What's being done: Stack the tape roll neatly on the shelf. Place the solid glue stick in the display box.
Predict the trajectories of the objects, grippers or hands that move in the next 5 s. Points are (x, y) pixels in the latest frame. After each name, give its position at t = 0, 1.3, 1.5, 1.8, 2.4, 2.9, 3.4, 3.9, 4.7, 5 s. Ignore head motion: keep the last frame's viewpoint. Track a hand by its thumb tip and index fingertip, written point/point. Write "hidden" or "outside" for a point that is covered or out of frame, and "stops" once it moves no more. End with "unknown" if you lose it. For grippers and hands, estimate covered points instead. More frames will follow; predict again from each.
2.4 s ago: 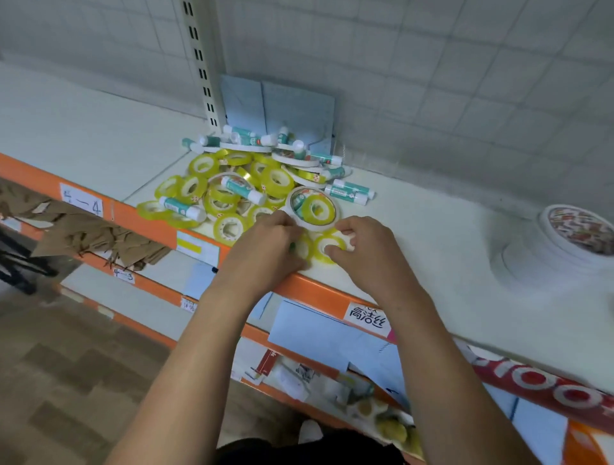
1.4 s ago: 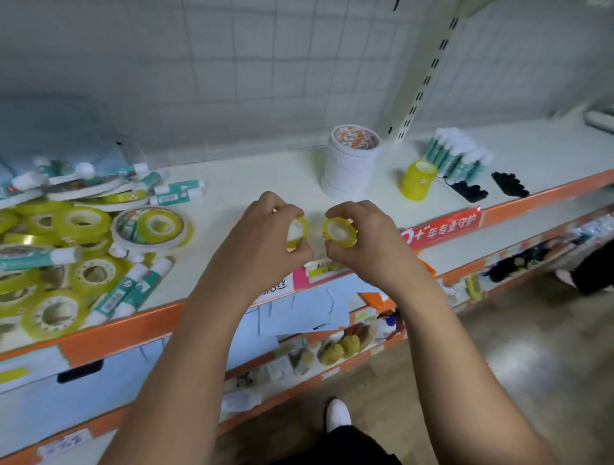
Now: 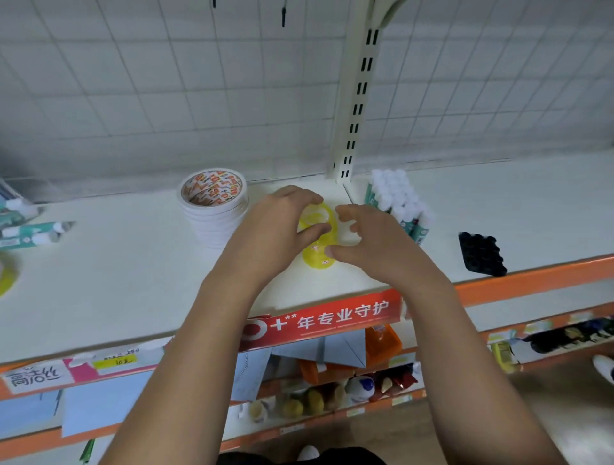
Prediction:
yellow tape roll: (319, 234) (321, 231) (321, 231) (321, 224) (322, 222) stops
stack of yellow tape rolls: (319, 252) (320, 251) (319, 251) (319, 246) (321, 241) stops
left hand: (328, 224)/(322, 198) (322, 239)/(315, 220) (322, 238)/(316, 219) (322, 235)/(316, 214) (312, 251)/(306, 231) (304, 244)/(301, 241) (308, 246)/(303, 238) (259, 268)/(254, 258) outside outside
right hand: (322, 248)/(334, 204) (321, 249)/(329, 234) (319, 248)/(330, 231) (321, 241)/(330, 229) (323, 253)/(334, 243) (321, 255)/(334, 240) (323, 250)/(330, 247) (262, 272)/(263, 270) outside outside

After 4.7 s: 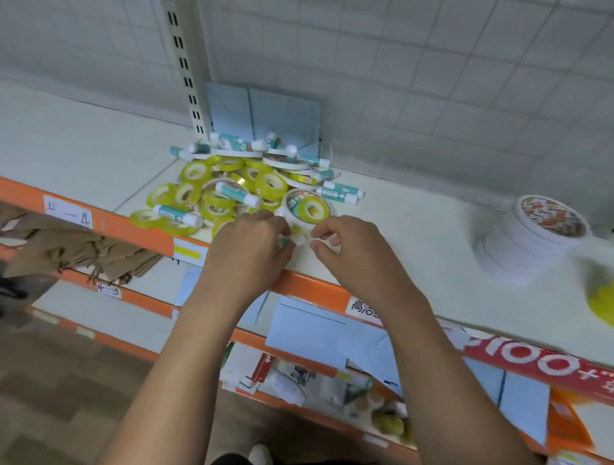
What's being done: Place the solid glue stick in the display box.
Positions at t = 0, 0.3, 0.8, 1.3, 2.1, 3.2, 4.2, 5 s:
green and white glue stick: hidden hidden hidden (294, 150) (323, 164) outside outside outside
green and white glue stick: hidden hidden hidden hidden (301, 148) outside outside outside
left hand: (292, 239)/(287, 228) (279, 228)/(275, 220) (281, 187)/(281, 182) (264, 157)/(267, 151) (303, 149)/(305, 138) outside outside outside
right hand: (313, 241)/(311, 235) (301, 230)/(301, 225) (300, 190)/(296, 191) (289, 157)/(295, 153) (314, 162)/(322, 143) outside outside outside

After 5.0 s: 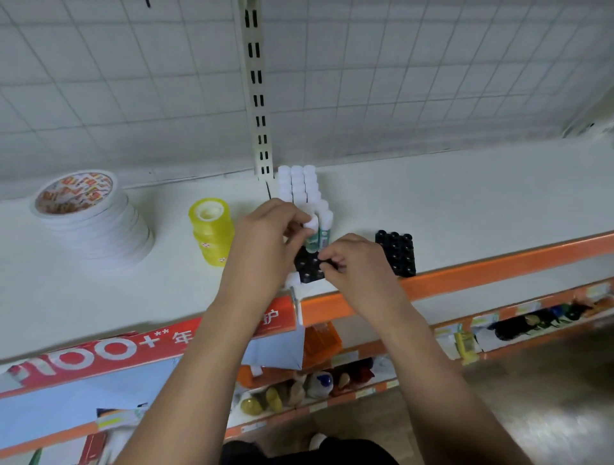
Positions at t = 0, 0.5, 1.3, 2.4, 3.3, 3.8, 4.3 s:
left hand: (307, 231)/(308, 221) (310, 226)/(305, 223) (288, 274)/(292, 264) (296, 235)/(290, 230) (100, 309)/(100, 294) outside outside
right hand: (325, 264)/(317, 255) (326, 262)/(317, 263) (305, 273)/(300, 264) (316, 267)/(308, 261) (144, 310)/(137, 306) outside outside

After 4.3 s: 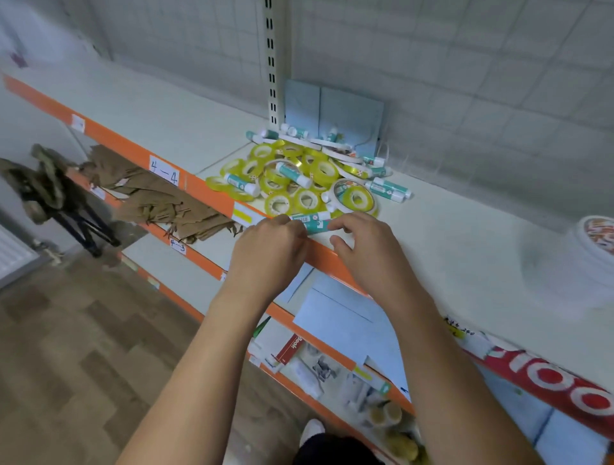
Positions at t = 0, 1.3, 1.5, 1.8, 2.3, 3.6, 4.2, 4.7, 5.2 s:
green and white glue stick: (317, 226) (414, 259) (487, 304) outside outside outside outside outside outside
green and white glue stick: (309, 218) (383, 247) (452, 281) outside outside hidden outside outside outside
left hand: (303, 235)/(300, 236) (373, 242)/(387, 232) (439, 276)/(457, 269) outside outside outside outside outside outside
right hand: (335, 236)/(328, 225) (412, 267)/(413, 245) (484, 316)/(487, 289) outside outside outside outside outside outside

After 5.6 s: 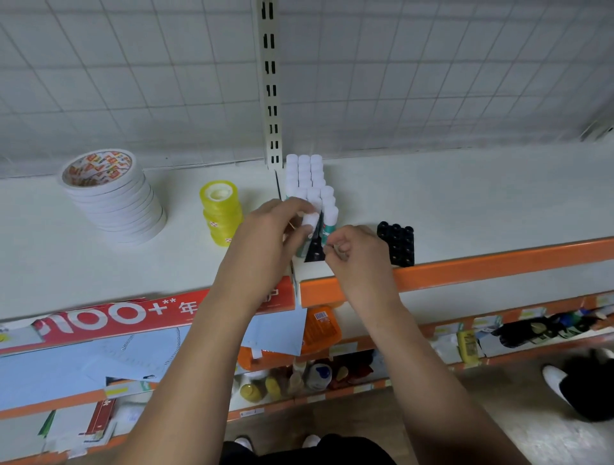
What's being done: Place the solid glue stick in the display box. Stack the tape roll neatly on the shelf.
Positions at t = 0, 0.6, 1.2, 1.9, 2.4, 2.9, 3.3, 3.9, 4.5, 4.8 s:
yellow tape roll: hidden hidden hidden outside outside outside outside outside (53, 266) (139, 251)
yellow tape roll: hidden hidden hidden outside outside outside outside outside (103, 260) (179, 242)
left hand: (310, 225)/(315, 210) (313, 223)/(310, 221) (251, 230)/(251, 220) outside outside outside outside outside (60, 279)/(81, 245) (153, 261)/(163, 230)
right hand: (330, 246)/(327, 241) (330, 251)/(326, 254) (275, 246)/(270, 241) outside outside outside outside outside (83, 277)/(101, 237) (158, 252)/(174, 217)

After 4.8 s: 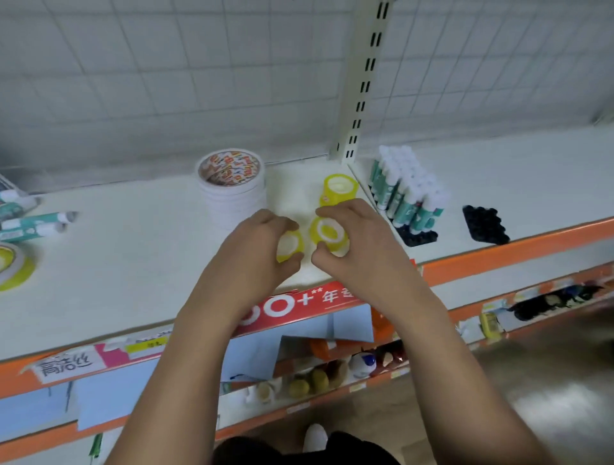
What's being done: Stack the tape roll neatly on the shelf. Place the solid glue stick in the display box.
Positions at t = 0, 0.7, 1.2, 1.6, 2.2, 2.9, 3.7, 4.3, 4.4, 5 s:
yellow tape roll: (341, 186) hidden hidden hidden (338, 192) (332, 188) (321, 163) (321, 163) hidden hidden
yellow tape roll: (339, 196) hidden hidden hidden (337, 200) (331, 195) (320, 170) (320, 170) hidden hidden
stack of yellow tape rolls: (331, 203) (331, 203) (331, 203) (331, 203) (333, 221) (328, 216) (318, 192) (318, 192) (318, 192) hidden
yellow tape roll: (287, 244) (313, 176) (339, 175) (341, 174) (339, 174) (334, 171) (322, 148) (322, 148) hidden hidden
yellow tape roll: (328, 233) (342, 182) (340, 192) (340, 186) (338, 185) (333, 180) (321, 156) (321, 156) hidden hidden
left hand: (302, 253)/(299, 223) (329, 183)/(322, 158) (350, 189)/(349, 155) (341, 195)/(331, 172) (329, 212)/(323, 179) (317, 223)/(310, 212) (308, 213)/(304, 204) (22, 323)/(32, 311) outside outside
right hand: (316, 243)/(315, 210) (334, 195)/(330, 159) (348, 203)/(346, 174) (341, 199)/(344, 187) (338, 215)/(341, 199) (332, 227)/(342, 212) (335, 212)/(341, 201) (67, 308)/(58, 292) outside outside

